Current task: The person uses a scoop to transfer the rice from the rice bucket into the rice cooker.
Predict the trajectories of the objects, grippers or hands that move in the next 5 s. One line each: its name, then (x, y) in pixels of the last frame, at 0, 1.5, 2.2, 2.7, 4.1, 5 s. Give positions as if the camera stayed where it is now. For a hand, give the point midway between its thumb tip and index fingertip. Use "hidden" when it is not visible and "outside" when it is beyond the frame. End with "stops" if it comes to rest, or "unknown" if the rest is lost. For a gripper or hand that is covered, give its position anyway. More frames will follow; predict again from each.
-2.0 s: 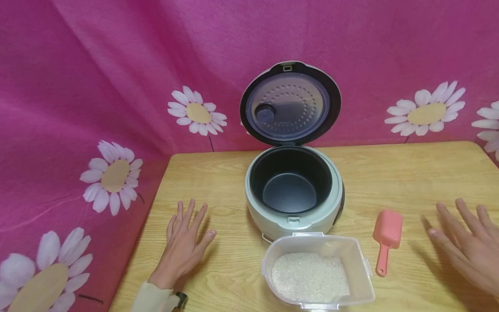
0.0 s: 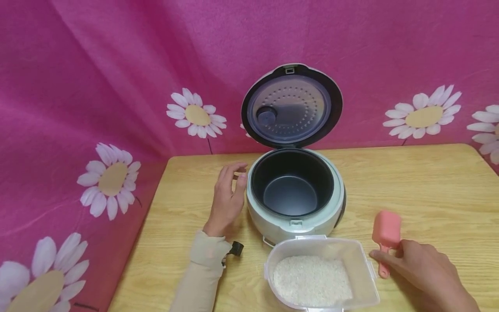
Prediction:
pink plastic scoop: (386, 237) (381, 232) (387, 220) (378, 224) (320, 268) (313, 268)
left hand: (249, 168) (252, 178) stops
right hand: (383, 252) (381, 251) (381, 240) (383, 240) (335, 269) (324, 270)

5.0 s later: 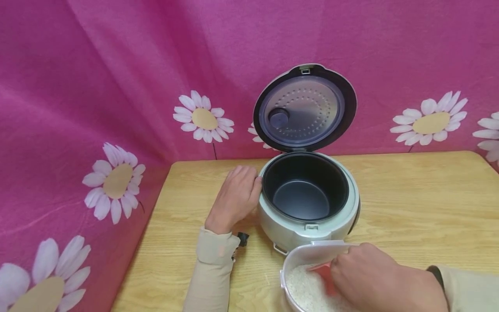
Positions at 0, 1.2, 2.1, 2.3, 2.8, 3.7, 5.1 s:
pink plastic scoop: (327, 276) (316, 292) (310, 293) (310, 293) (315, 292) (343, 289) (325, 187)
right hand: (339, 279) (323, 297) (323, 287) (325, 286) (332, 289) (356, 285) (347, 197)

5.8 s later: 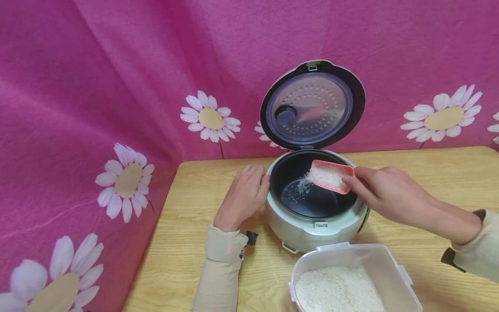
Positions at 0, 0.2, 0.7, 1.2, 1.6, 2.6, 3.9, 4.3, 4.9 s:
pink plastic scoop: (333, 178) (333, 177) (333, 170) (333, 172) (338, 182) (365, 278) hidden (337, 285) (335, 286)
right hand: (348, 186) (349, 185) (350, 180) (346, 179) (356, 194) (381, 275) unknown

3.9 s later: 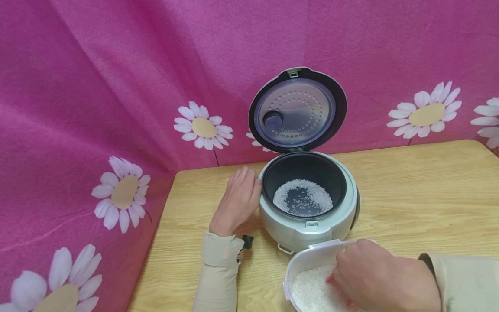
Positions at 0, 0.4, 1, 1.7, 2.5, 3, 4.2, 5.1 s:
pink plastic scoop: hidden (332, 282) (329, 283) (323, 285) (323, 286) (322, 284) (320, 286) (322, 279)

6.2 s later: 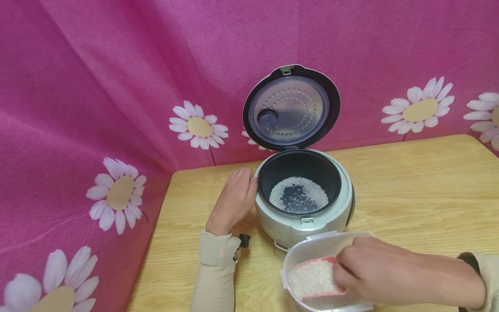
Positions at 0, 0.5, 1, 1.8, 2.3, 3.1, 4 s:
pink plastic scoop: (324, 278) (332, 276) (340, 250) (322, 189) (314, 180) (316, 169) (317, 159)
right hand: (343, 278) (350, 276) (351, 249) (340, 194) (327, 185) (331, 175) (334, 169)

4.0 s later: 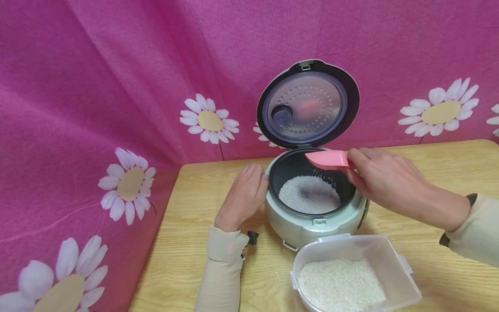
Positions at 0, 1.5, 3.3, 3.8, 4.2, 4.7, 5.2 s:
pink plastic scoop: (332, 159) (339, 228) hidden hidden (341, 273) hidden hidden
right hand: (350, 170) (358, 234) (360, 261) (357, 267) (358, 269) (356, 272) (352, 277)

